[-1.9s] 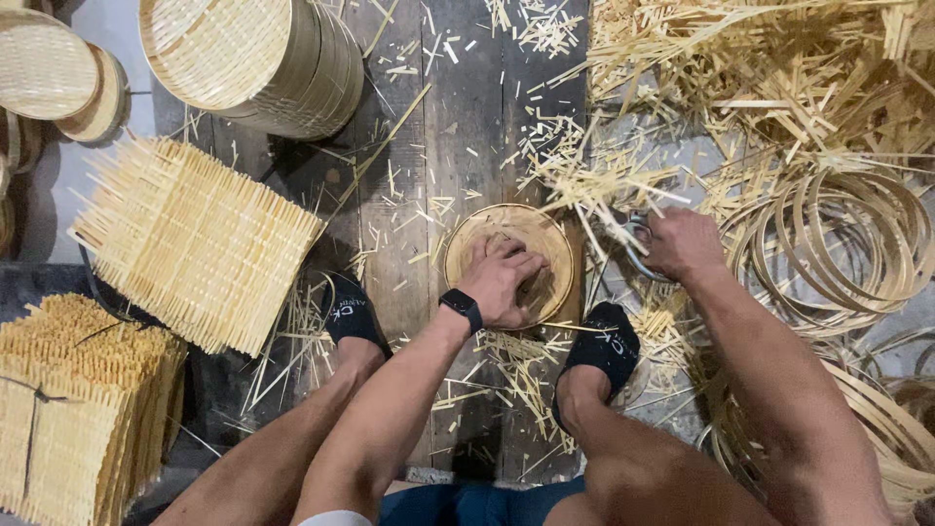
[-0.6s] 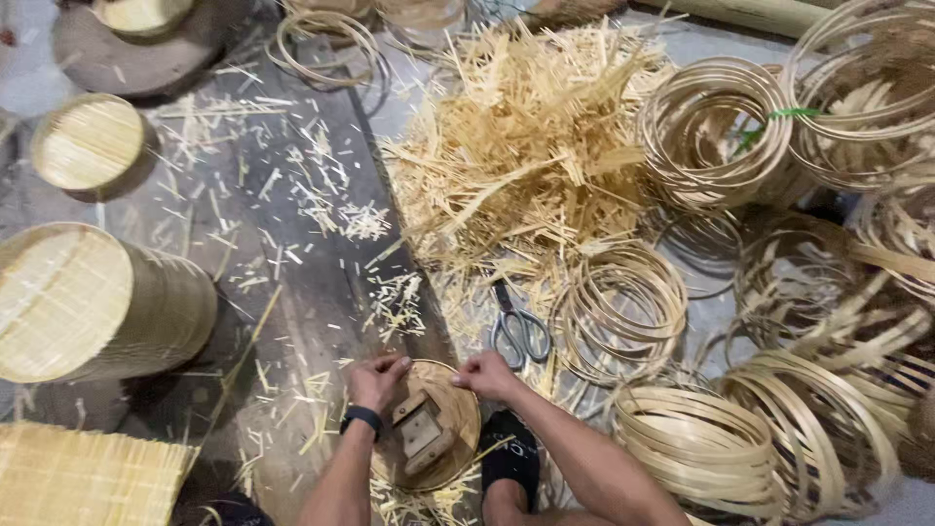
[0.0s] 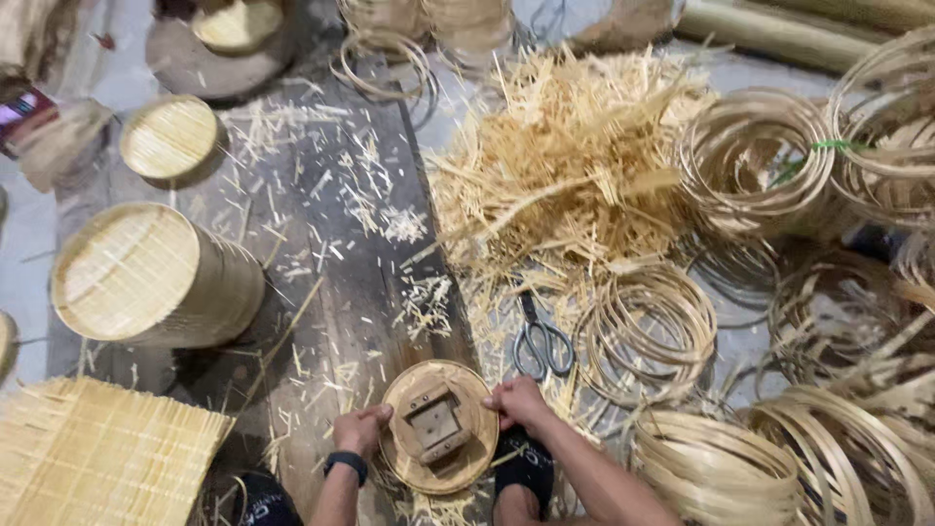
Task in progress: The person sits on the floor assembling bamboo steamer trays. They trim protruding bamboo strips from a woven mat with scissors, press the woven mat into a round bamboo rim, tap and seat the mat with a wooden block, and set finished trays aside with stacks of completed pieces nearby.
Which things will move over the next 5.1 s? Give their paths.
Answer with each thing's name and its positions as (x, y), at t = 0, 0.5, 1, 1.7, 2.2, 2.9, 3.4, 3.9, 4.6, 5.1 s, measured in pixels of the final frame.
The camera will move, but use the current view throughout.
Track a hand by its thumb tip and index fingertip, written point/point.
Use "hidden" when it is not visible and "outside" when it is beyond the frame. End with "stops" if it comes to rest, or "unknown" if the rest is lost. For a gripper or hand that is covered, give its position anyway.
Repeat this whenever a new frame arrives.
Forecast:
round wooden block with handle: (437, 428) (429, 414) (473, 389) (518, 385) (503, 390) (436, 386) (430, 385) hidden hidden hidden
round woven bamboo tray: (437, 428) (430, 415) (436, 380) (388, 399) (307, 151) stops
woven bamboo mat: (105, 460) (105, 460) (105, 460) (105, 460) (105, 460) (74, 495) (205, 453) (420, 392) (409, 389) (411, 396)
left hand: (390, 400)/(387, 399) (410, 452)/(421, 445) (448, 401)/(431, 388) (369, 423)/(375, 416) (452, 367)/(459, 382) (235, 490)/(181, 460) (291, 439)/(279, 416) (389, 394)/(340, 383) (351, 418)/(336, 412) (316, 398)/(279, 387)
right hand: (476, 395)/(484, 401) (469, 413)/(472, 419) (471, 393)/(473, 370) (558, 392)/(547, 368) (539, 395)/(525, 374) (498, 394)/(492, 414) (520, 360)/(504, 367) (482, 381)/(485, 367) (469, 374)/(488, 355) (671, 324)/(670, 319)

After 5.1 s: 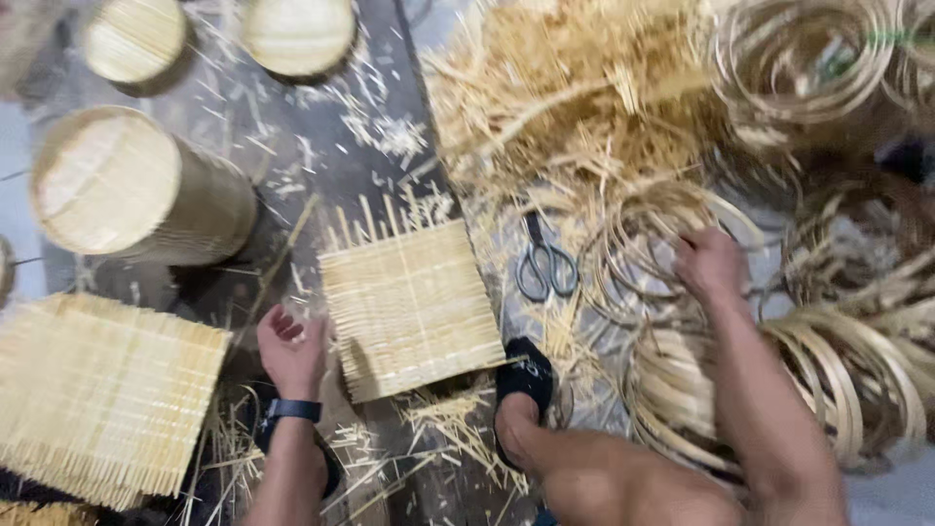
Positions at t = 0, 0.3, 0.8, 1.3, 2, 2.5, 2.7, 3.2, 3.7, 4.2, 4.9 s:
woven bamboo mat: (412, 307) (412, 307) (412, 307) (412, 307) (412, 307) (412, 307) (412, 307) (412, 307) (412, 307) (412, 307) (432, 292)
thin bamboo rim hoop: (698, 241) (580, 284) (530, 417) (405, 233) (436, 291) (417, 269) (429, 285) (434, 298) (432, 299) (435, 299) (447, 301)
left hand: (319, 315)/(282, 304) (512, 294)/(511, 261) (412, 269)/(426, 344) (279, 263)/(317, 259) (330, 261)/(353, 284) (310, 269)/(335, 276) (350, 287)/(358, 288) (376, 312)/(367, 305) (376, 311)/(367, 305) (379, 314)/(369, 309) (418, 254)/(415, 243)
right hand: (679, 246)/(679, 241) (645, 252)/(632, 243) (453, 335)/(450, 332) (520, 191)/(491, 206) (517, 201)/(495, 238) (506, 229)/(501, 226) (488, 251)/(491, 242) (487, 266)/(491, 253) (482, 270)/(487, 260) (485, 272)/(490, 262) (445, 363)/(418, 318)

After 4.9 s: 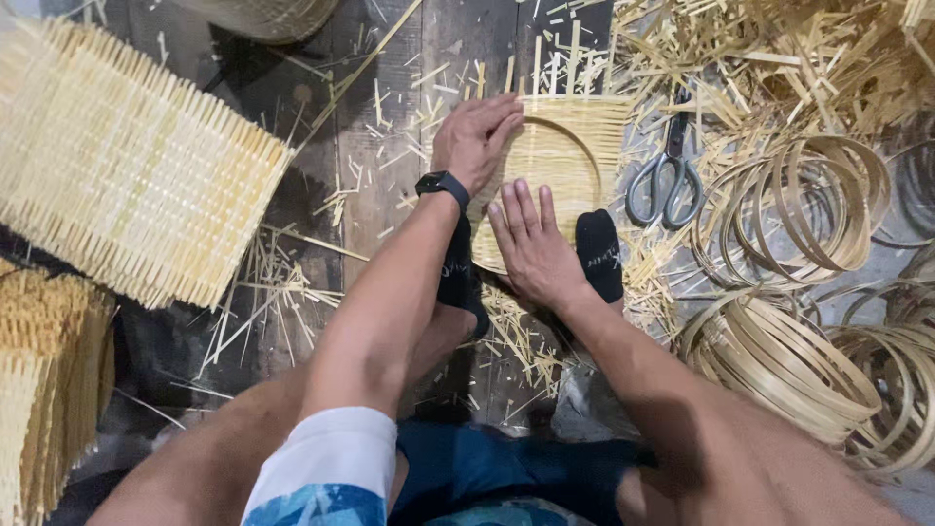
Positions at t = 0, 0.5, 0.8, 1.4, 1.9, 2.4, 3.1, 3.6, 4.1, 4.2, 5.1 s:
metal scissors with grey-blue handles: (668, 172) (668, 172) (668, 172) (668, 172) (657, 186) (596, 255) (607, 196) (624, 184) (606, 197) (602, 196) (612, 196)
round wooden block with handle: hidden hidden hidden (499, 161) (486, 168) (510, 187) (518, 190) (515, 197) (526, 203) (525, 204) (509, 208)
woven bamboo mat: (544, 178) (520, 195) (516, 200) (501, 173) (488, 172) (509, 188) (519, 193) (515, 200) (525, 205) (524, 205) (510, 207)
thin bamboo rim hoop: (535, 190) (519, 195) (515, 202) (498, 170) (485, 172) (507, 188) (516, 193) (511, 200) (524, 205) (523, 206) (508, 207)
left hand: (523, 121)/(521, 105) (511, 110)/(511, 101) (507, 104)/(491, 127) (487, 220)/(509, 204) (511, 183)/(483, 119) (522, 218)/(531, 155) (559, 212)/(523, 153) (537, 241)/(538, 169) (545, 237)/(498, 159) (542, 242)/(506, 159) (510, 243)/(511, 155)
right hand: (502, 253)/(495, 197) (525, 138)/(527, 120) (539, 125)/(538, 138) (673, 231)/(676, 224) (631, 204)/(644, 198) (564, 238)/(571, 248) (607, 213)/(631, 212) (614, 204)/(650, 197) (616, 226)/(648, 205) (619, 218)/(641, 203) (595, 214)/(634, 190)

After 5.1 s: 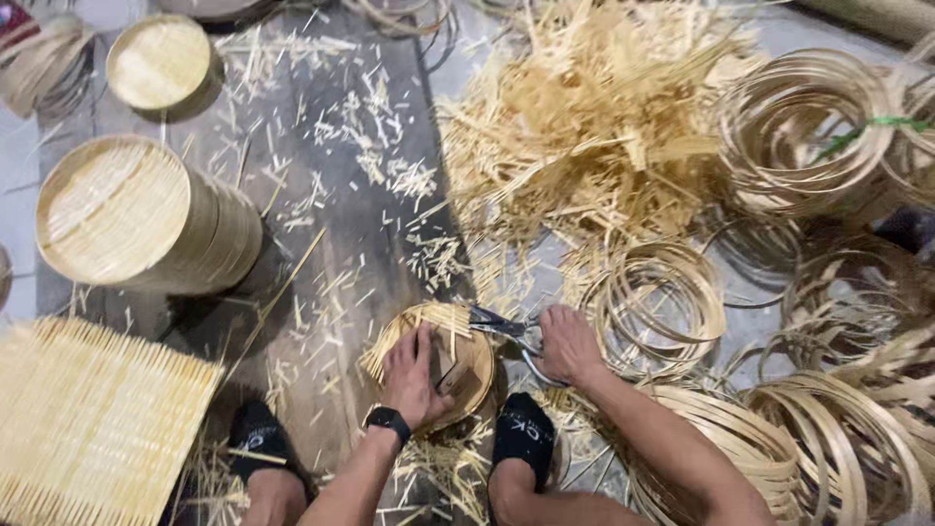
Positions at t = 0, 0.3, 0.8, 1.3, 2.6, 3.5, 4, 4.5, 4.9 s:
metal scissors with grey-blue handles: (514, 332) (508, 329) (497, 321) (504, 318) (497, 322) (507, 320) (531, 298) (565, 362) (555, 302)
left hand: (447, 397)/(422, 322) (436, 408)/(435, 322) (455, 392)/(441, 324) (457, 408)/(464, 342) (469, 401)/(452, 335) (442, 407)/(443, 329) (435, 414)/(458, 344) (447, 390)/(432, 316) (399, 309)/(382, 298)
right hand: (514, 350)/(538, 321) (527, 338)/(528, 316) (518, 334)/(520, 309) (535, 323)/(534, 306) (519, 334)/(537, 306) (525, 325)/(539, 315) (529, 311)/(543, 301) (588, 376)/(607, 365) (541, 300)/(564, 313)

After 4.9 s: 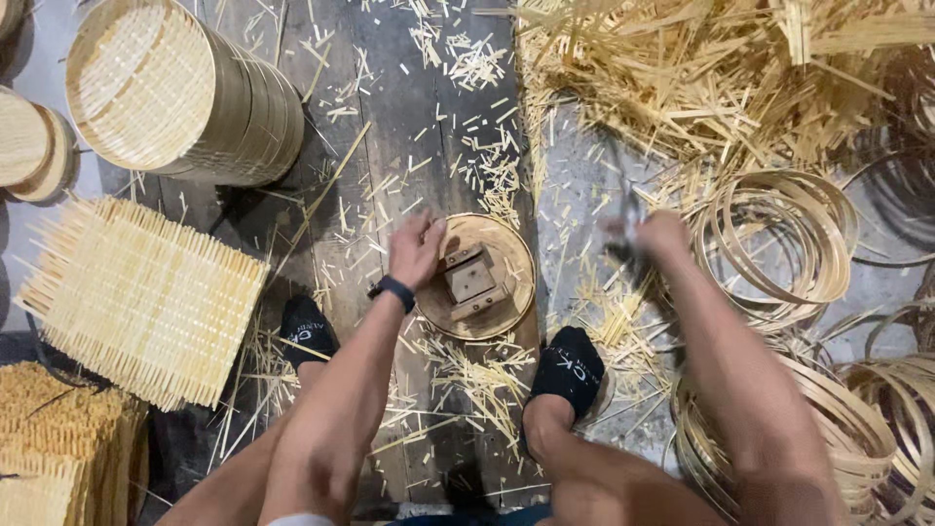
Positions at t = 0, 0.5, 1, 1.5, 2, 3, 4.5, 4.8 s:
metal scissors with grey-blue handles: (625, 231) (599, 237) stops
round wooden block with handle: (473, 278) (500, 294) (499, 289) (498, 276) (487, 281) (553, 285) (486, 249) (486, 249)
woven bamboo mat: (473, 278) (500, 294) (498, 290) (496, 278) (475, 284) (355, 7) stops
thin bamboo rim hoop: (473, 278) (500, 294) (498, 290) (496, 278) (475, 284) (355, 7) stops
woven bamboo mat: (146, 302) (146, 302) (146, 302) (146, 302) (146, 302) (146, 302) (186, 282) outside
left hand: (448, 217)/(431, 202) (505, 229)/(498, 227) (447, 271)/(446, 271) (452, 302)/(457, 305) (453, 307)/(449, 285) (445, 211)/(438, 201) (286, 309)/(262, 290) (100, 346)/(54, 341)
right hand: (607, 224)/(631, 241) (537, 268)/(546, 271) (555, 297)/(551, 299) (544, 307)/(537, 307) (538, 303)/(572, 254) (601, 303)/(582, 255) (582, 279)/(572, 287) (590, 273)/(578, 280)

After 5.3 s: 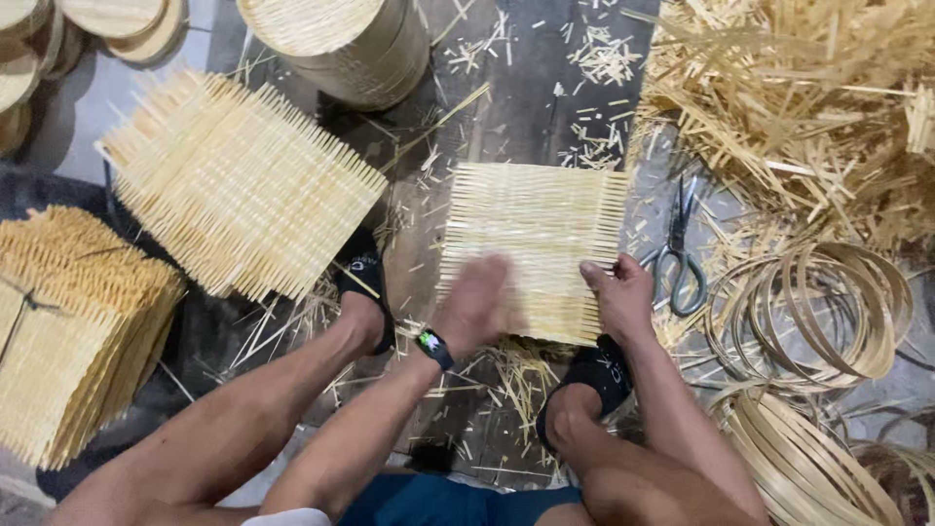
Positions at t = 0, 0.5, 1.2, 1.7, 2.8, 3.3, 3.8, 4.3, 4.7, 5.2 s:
woven bamboo mat: (532, 253) (500, 242) (526, 247) (526, 247) (526, 247) (526, 247) (526, 247) (526, 247) (541, 215) (543, 230)
thin bamboo rim hoop: hidden hidden (727, 308) (601, 422) (547, 277) (533, 237) (529, 246) (540, 252) (571, 248) (559, 257)
left hand: (516, 317)/(503, 264) (435, 241)/(427, 230) (603, 237)/(609, 182) (572, 214)/(575, 292) (480, 179)/(460, 214) (458, 196)/(459, 198) (470, 227)/(464, 216) (483, 228)/(481, 220) (583, 188)/(577, 167) (566, 182)/(572, 180)
right hand: (585, 265)/(589, 258) (594, 261)/(620, 251) (860, 307)/(830, 312) (576, 305)/(589, 298) (655, 219)/(647, 262) (612, 237)/(615, 229) (600, 241)/(604, 235) (606, 239)/(612, 235) (538, 301)/(538, 256) (530, 266)/(534, 232)

